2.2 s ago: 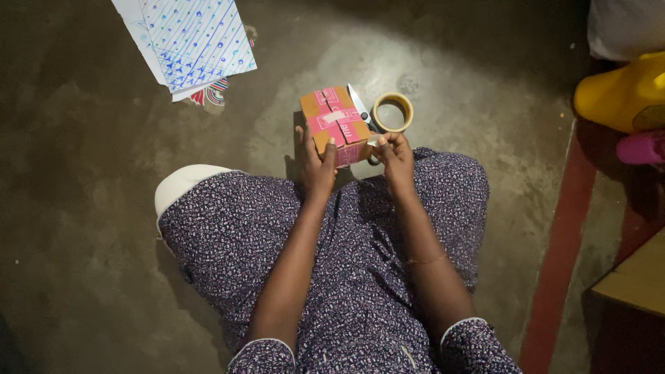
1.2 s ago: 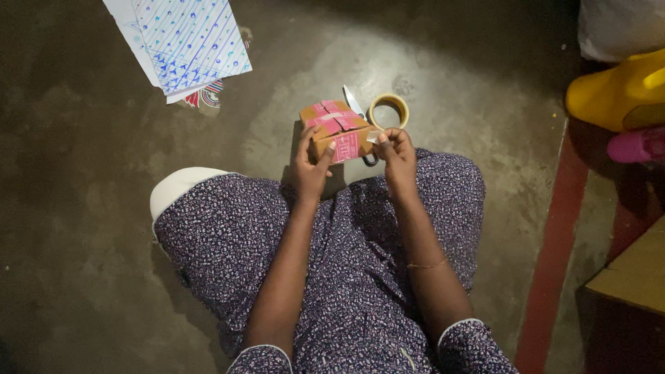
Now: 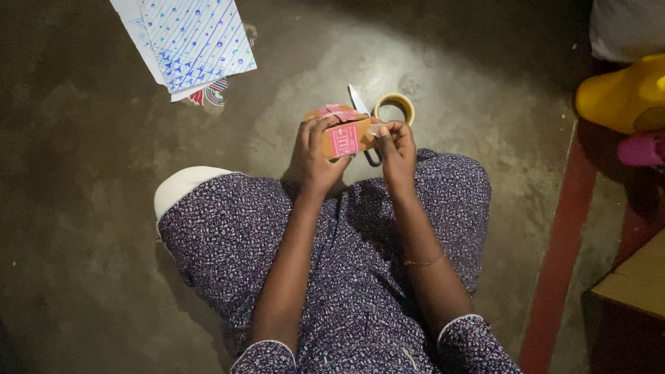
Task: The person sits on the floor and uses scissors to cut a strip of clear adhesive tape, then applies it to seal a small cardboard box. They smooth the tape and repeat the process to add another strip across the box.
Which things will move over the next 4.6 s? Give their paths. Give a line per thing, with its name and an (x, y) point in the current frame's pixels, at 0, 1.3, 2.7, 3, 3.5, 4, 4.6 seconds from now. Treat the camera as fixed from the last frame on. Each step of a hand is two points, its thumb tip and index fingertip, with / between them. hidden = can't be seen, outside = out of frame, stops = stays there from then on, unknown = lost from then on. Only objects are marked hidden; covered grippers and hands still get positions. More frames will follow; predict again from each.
strip of clear adhesive tape: (374, 130) (366, 125) (360, 125) (362, 125) (359, 130) (351, 129) (352, 127)
right hand: (384, 128)/(384, 127) (375, 120)/(375, 120) (369, 128)/(373, 124) (371, 130)/(377, 124) (365, 136)/(378, 123) (358, 132)/(362, 126) (361, 133)/(363, 129)

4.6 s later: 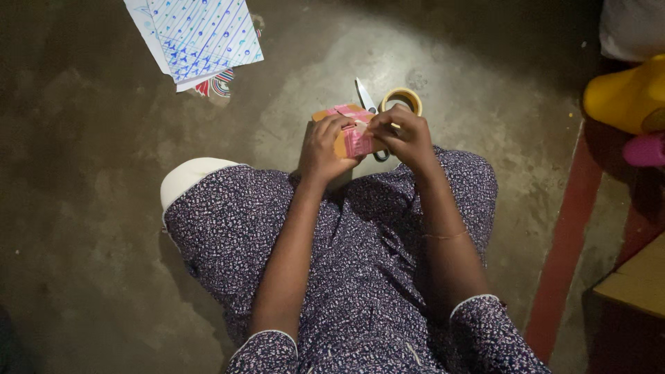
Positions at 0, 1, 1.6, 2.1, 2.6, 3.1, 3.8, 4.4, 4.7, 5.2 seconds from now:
strip of clear adhesive tape: (363, 125) (387, 125) (382, 121) (355, 131) (355, 129) (357, 129) (358, 130) (357, 130) (357, 130) (361, 136)
right hand: (372, 131)/(373, 127) (385, 134)/(392, 111) (388, 125)/(389, 119) (360, 131)/(361, 124) (364, 133)/(362, 124) (364, 136)/(363, 125) (368, 137)/(367, 120) (362, 137)/(370, 120) (360, 135)/(389, 105) (363, 139)/(373, 124)

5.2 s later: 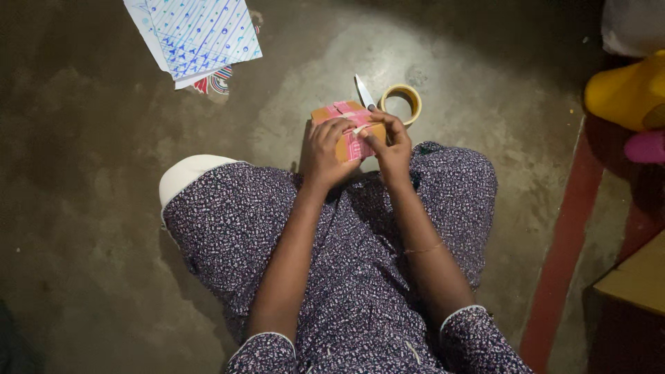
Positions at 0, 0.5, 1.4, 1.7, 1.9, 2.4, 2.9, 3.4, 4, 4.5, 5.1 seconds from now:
strip of clear adhesive tape: (361, 130) (363, 139) stops
left hand: (359, 154)/(352, 125) (359, 159)/(356, 131) (359, 158)/(354, 132) (360, 159)/(355, 135) stops
right hand: (363, 133)/(373, 118) (365, 143)/(371, 133) (365, 143)/(372, 133) (367, 142)/(374, 133) (367, 142)/(372, 135) (364, 149)/(368, 137) stops

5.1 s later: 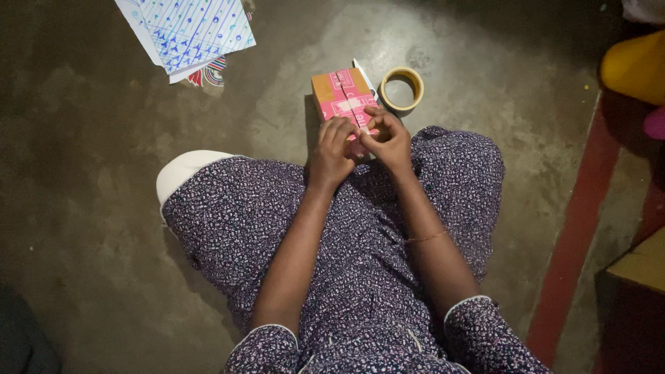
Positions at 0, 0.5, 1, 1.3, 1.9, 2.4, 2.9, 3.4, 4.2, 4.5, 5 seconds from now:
left hand: (353, 149)/(353, 127) (357, 150)/(353, 125) (358, 152)/(352, 125) (352, 151)/(350, 124) (353, 154)/(351, 124) (359, 150)/(352, 124) (357, 146)/(322, 108) (349, 139)/(321, 108) (344, 133)/(329, 119) stops
right hand: (361, 133)/(368, 129) (360, 132)/(369, 129) (362, 132)/(370, 125) (362, 131)/(366, 123) (364, 130)/(365, 126) (373, 128)/(367, 120) (363, 137)/(363, 117) (361, 137)/(363, 119) (360, 138)/(364, 115) (358, 137)/(375, 101) (357, 134)/(372, 103)

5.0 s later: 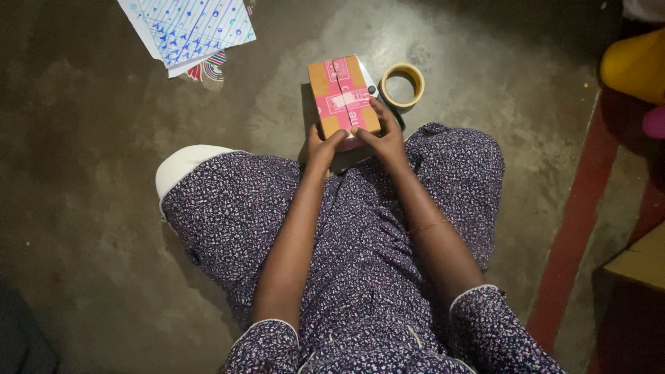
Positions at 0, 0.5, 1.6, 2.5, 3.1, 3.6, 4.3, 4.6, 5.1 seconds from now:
strip of clear adhesive tape: (351, 134) (351, 133) (349, 137) (346, 128) (349, 114) (356, 110) (353, 115) stops
left hand: (343, 132)/(326, 120) (344, 132)/(324, 120) (344, 132)/(321, 123) (340, 122)/(314, 110) (350, 128)/(315, 95) (352, 126)/(327, 101) stops
right hand: (356, 131)/(371, 100) (361, 133)/(368, 99) (357, 136)/(367, 103) (356, 137)/(365, 100) (363, 125)/(372, 96) (367, 123)/(380, 95) (363, 121)/(376, 100) stops

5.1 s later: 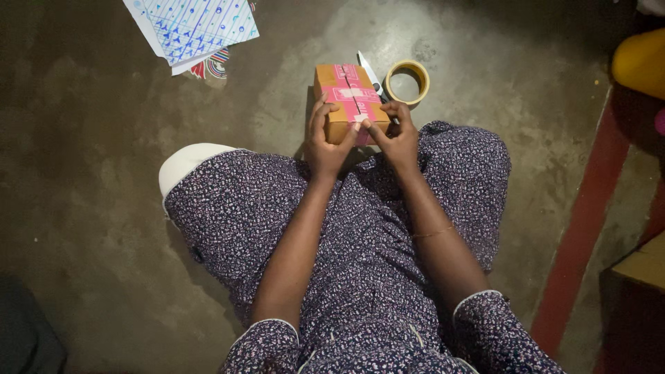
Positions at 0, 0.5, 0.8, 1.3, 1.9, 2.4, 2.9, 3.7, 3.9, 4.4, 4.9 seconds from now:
small cardboard box with pink tape: (351, 103) (350, 103) (350, 103) (348, 101) (346, 99) (347, 96) (359, 101) (369, 92) (370, 91) (371, 90) (367, 95)
strip of clear adhesive tape: (361, 119) (358, 121) (357, 120) (351, 121) (348, 124) (349, 127) (349, 126) (359, 121) (359, 120) (338, 116) (330, 114)
left hand: (354, 126)/(335, 107) (352, 127)/(333, 109) (356, 124)/(333, 109) (343, 119)/(315, 99) (334, 120)/(316, 102) (332, 127)/(318, 103) (333, 119)/(323, 104) (351, 121)/(334, 116) (356, 126)/(335, 116) (346, 126)/(331, 109) (337, 123)/(327, 108)
right hand: (367, 122)/(384, 109) (367, 123)/(383, 109) (367, 125)/(381, 110) (366, 125)/(377, 108) (370, 124)/(379, 108) (373, 117)/(372, 108) (381, 114)/(385, 106) (384, 112)/(390, 102) (385, 113)/(391, 102) (390, 114)/(402, 99) (401, 112)/(403, 103)

